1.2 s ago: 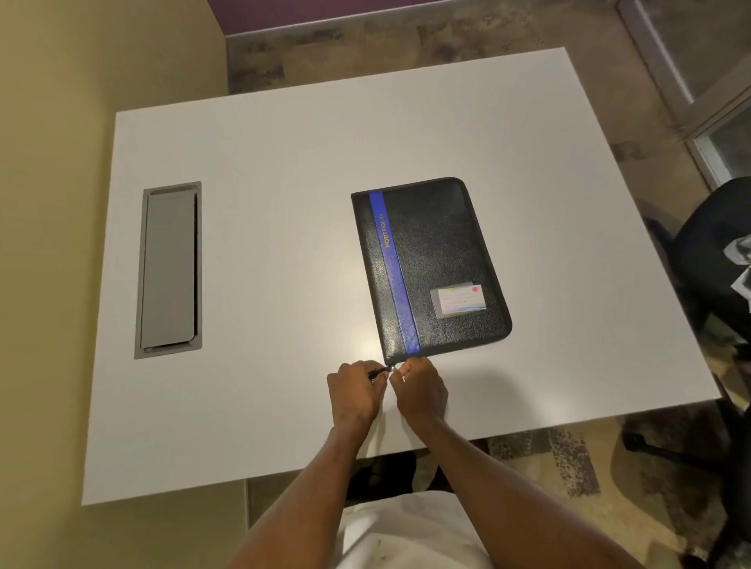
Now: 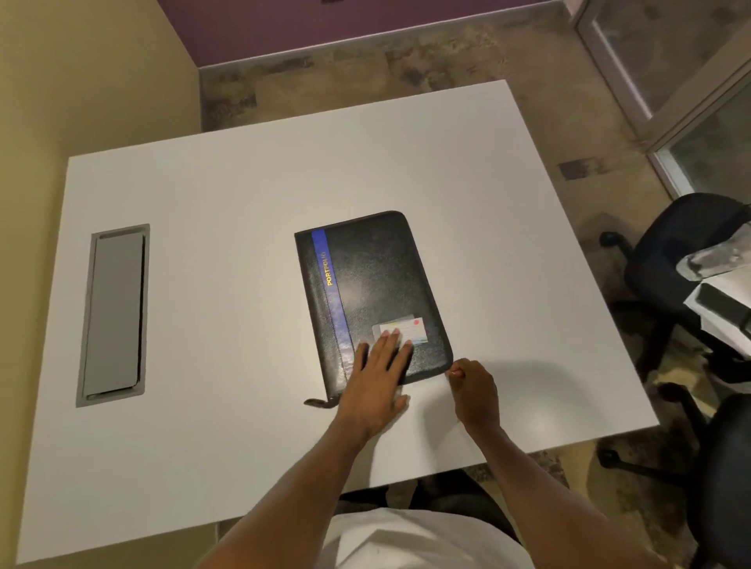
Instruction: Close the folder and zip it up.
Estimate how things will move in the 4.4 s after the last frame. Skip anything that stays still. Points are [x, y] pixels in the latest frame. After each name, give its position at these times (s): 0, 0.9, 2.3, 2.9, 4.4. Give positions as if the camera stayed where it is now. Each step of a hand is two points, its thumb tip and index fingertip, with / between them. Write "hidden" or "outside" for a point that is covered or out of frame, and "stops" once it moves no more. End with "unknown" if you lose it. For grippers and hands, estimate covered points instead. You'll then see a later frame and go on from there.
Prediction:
left hand: [409, 396]/[407, 342] [445, 373]/[446, 328] [389, 243]/[377, 216] [370, 219]/[358, 218] [314, 237]/[293, 227]
right hand: [461, 372]/[454, 381] [461, 332]/[463, 334] [416, 217]/[419, 214] [411, 210]/[410, 206] [312, 212]/[308, 211]

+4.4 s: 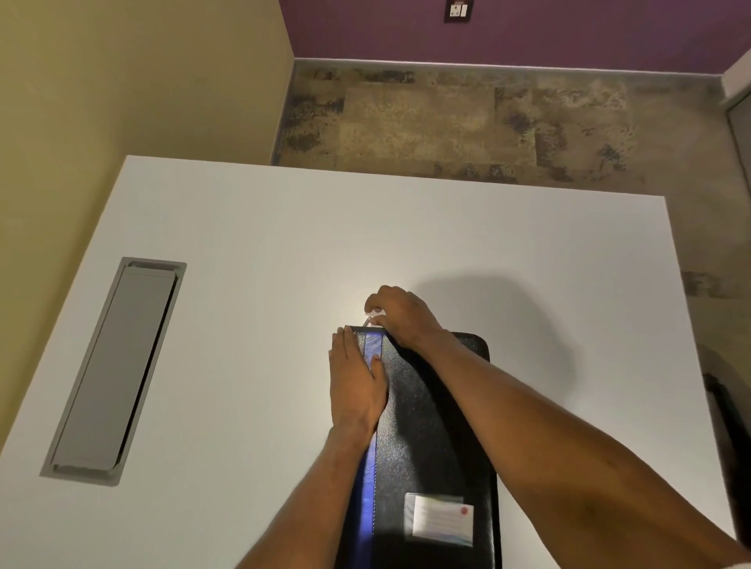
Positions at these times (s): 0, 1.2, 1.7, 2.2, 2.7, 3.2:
black zip portfolio folder with blue stripe: [418, 455] [415, 466] [406, 450] [307, 366] [278, 328] [275, 330]
left hand: [371, 355]/[348, 329] [368, 492]/[337, 472] [358, 483]/[324, 448] [263, 401]/[230, 369] [237, 357]/[214, 329] [232, 365]/[217, 346]
right hand: [377, 318]/[372, 312] [461, 508]/[493, 476] [449, 483]/[484, 460] [352, 394]/[389, 373] [324, 356]/[352, 341] [316, 370]/[333, 343]

